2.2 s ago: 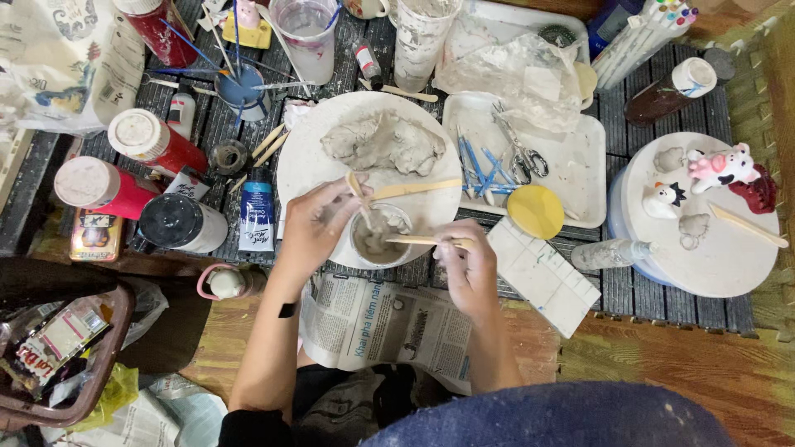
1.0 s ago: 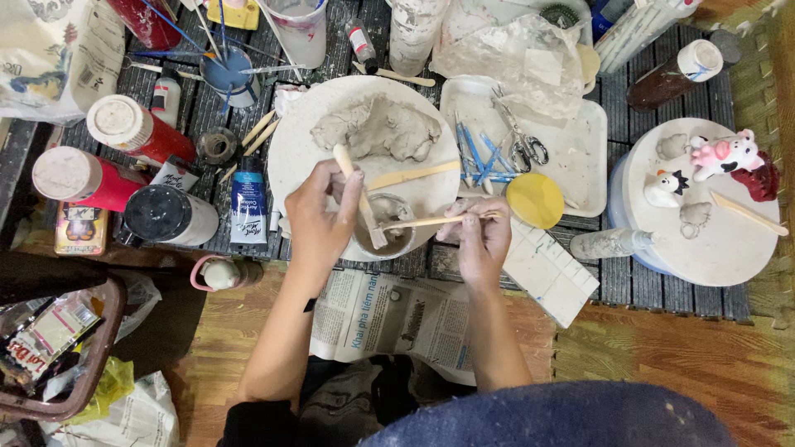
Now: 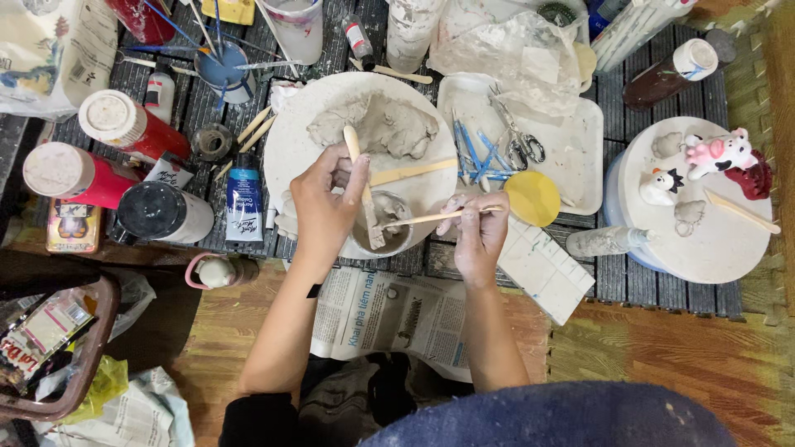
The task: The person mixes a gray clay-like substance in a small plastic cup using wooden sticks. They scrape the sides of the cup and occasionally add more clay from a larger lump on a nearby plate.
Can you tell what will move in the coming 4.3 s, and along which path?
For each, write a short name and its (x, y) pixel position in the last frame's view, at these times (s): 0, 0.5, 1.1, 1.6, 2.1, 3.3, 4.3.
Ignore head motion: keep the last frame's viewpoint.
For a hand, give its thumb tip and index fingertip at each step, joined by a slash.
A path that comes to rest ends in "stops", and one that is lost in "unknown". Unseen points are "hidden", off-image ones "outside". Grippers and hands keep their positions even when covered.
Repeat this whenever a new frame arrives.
wooden spatula with flared tip: (363, 185) (363, 180) (367, 176) (363, 176) (356, 180) (343, 175) (361, 180)
flat wooden sculpting stick: (439, 216) (437, 219) (436, 213) (436, 214) (433, 215) (437, 218) (450, 205)
left hand: (367, 160)/(362, 153) (368, 155)/(363, 150) (373, 151)/(368, 143) (367, 154)/(360, 144) (355, 157)/(348, 150) (337, 154)/(333, 146) (361, 159)/(354, 149)
right hand: (468, 207)/(474, 205) (467, 207)/(470, 205) (468, 194)/(470, 195) (465, 194)/(467, 196) (462, 200)/(467, 201) (468, 199)/(467, 199) (487, 189)/(478, 189)

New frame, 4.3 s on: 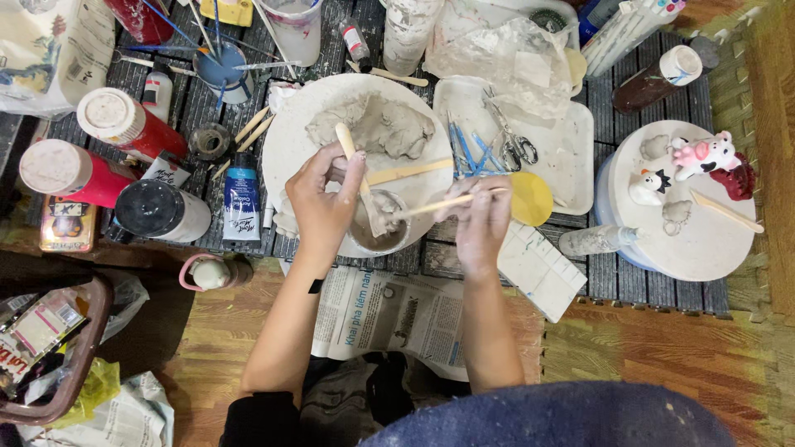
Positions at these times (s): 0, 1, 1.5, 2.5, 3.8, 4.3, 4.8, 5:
wooden spatula with flared tip: (360, 179) (365, 175) (359, 178) (346, 174) (341, 175) (325, 205) (361, 187) (363, 186)
flat wooden sculpting stick: (447, 204) (422, 216) (434, 212) (437, 216) (451, 206) (442, 212) (439, 201) (428, 204)
left hand: (360, 158)/(354, 149) (370, 163)/(363, 151) (362, 160)/(355, 147) (347, 154)/(336, 153) (334, 160)/(324, 152) (306, 194)/(315, 182) (359, 171)/(366, 163) (363, 171)/(372, 159)
right hand: (484, 189)/(475, 188) (459, 202)/(451, 199) (470, 207)/(462, 204) (477, 206)/(464, 205) (492, 199)/(484, 195) (484, 205)/(475, 200) (475, 197)/(469, 191) (465, 200)/(459, 194)

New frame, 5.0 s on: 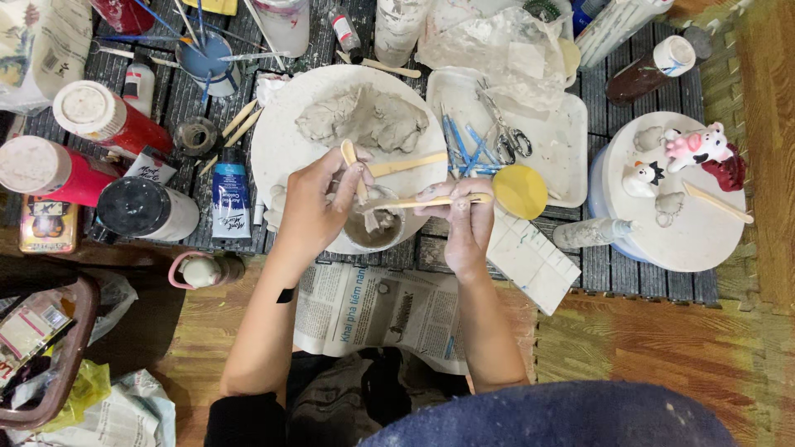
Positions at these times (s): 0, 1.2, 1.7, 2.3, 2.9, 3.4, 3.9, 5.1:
wooden spatula with flared tip: (359, 185) (354, 185) (352, 185) (360, 185) (367, 178) (357, 169) (351, 166) (361, 175)
flat wooden sculpting stick: (426, 202) (435, 200) (420, 199) (433, 188) (431, 193) (430, 203) (437, 204) (441, 212)
left hand: (360, 169)/(369, 158) (356, 171)/(355, 158) (356, 165)/(356, 156) (361, 162)/(367, 156) (368, 160)/(371, 148) (355, 147)/(355, 133) (347, 141)/(347, 123) (404, 251)/(339, 177)
right hand: (463, 198)/(457, 192) (472, 188)/(462, 185) (455, 192)/(449, 189) (472, 179)/(464, 174) (466, 189)/(460, 185) (460, 198)/(454, 194) (464, 197)/(458, 194) (478, 210)/(470, 205)

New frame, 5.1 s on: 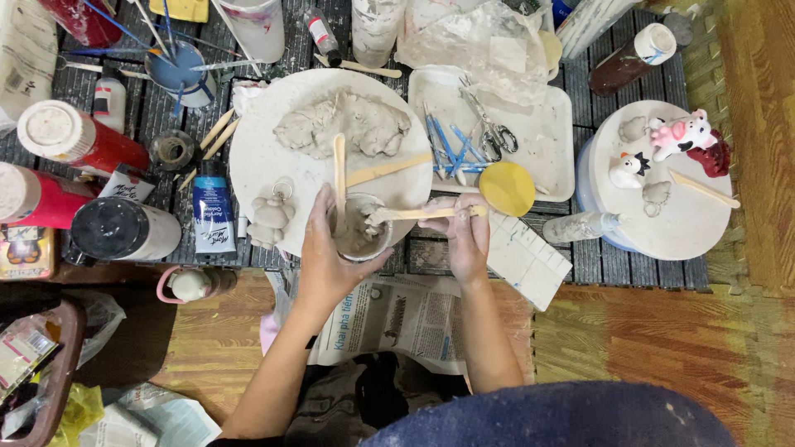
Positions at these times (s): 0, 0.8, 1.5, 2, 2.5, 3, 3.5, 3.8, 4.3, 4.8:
flat wooden sculpting stick: (427, 214) (451, 219) (437, 226) (444, 234) (429, 223) (439, 219) (431, 226) (437, 226) (454, 221) (449, 198)
right hand: (465, 210)/(456, 205) (489, 221)/(487, 214) (473, 229)/(472, 227) (483, 232)/(478, 233) (473, 212)/(463, 214) (488, 211)/(476, 217) (457, 222)/(452, 223) (460, 220)/(455, 217) (487, 215)/(480, 209) (476, 192)/(479, 193)

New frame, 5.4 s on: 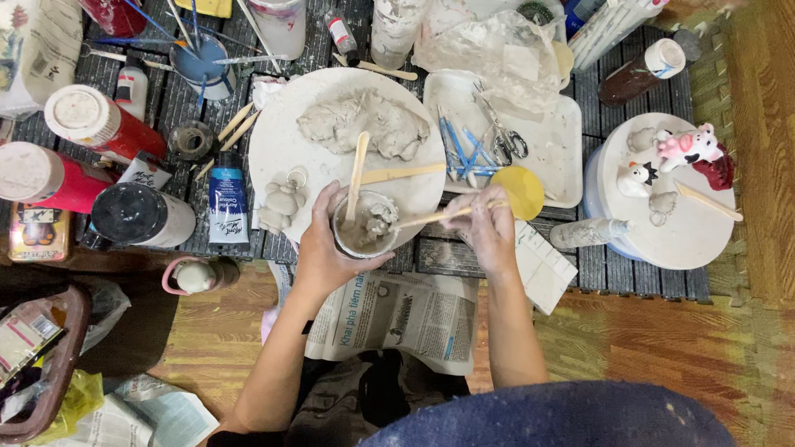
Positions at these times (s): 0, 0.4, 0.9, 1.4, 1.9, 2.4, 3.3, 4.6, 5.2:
flat wooden sculpting stick: (447, 214) (448, 185) (436, 187) (435, 204) (443, 218) (456, 222) (449, 204) (470, 229) (438, 206)
right hand: (478, 196)/(474, 201) (481, 173)/(477, 176) (461, 174)/(458, 175) (474, 189)/(468, 189) (473, 213)/(471, 210) (486, 222)/(486, 219) (478, 187)/(474, 186) (499, 230)/(503, 229) (454, 215)/(455, 210)

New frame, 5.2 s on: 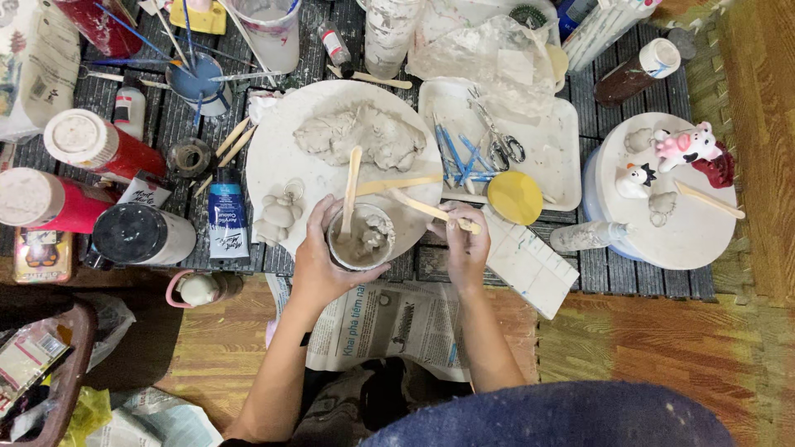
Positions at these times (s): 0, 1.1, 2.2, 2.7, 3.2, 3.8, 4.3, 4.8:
wooden spatula with flared tip: (350, 192) (391, 206) (437, 223) (435, 248) (444, 260) (432, 238) (430, 252) (410, 243)
flat wooden sculpting stick: (435, 211) (402, 199) stops
small plastic cup of gray clay: (360, 236) (364, 238) (370, 237) stops
left hand: (385, 269)/(327, 197) (389, 270)/(332, 198) (398, 265)/(335, 201) (402, 259)/(335, 202) (401, 259)/(334, 205) (401, 260)/(356, 207) (401, 261)/(354, 210) (402, 263)/(342, 204)
right hand: (451, 221)/(451, 215) (402, 202)/(397, 194) (475, 233)/(461, 233) (449, 272)/(448, 273) (482, 281)/(472, 279) (451, 238)/(447, 239) (460, 255)/(448, 251) (420, 242)/(418, 237)

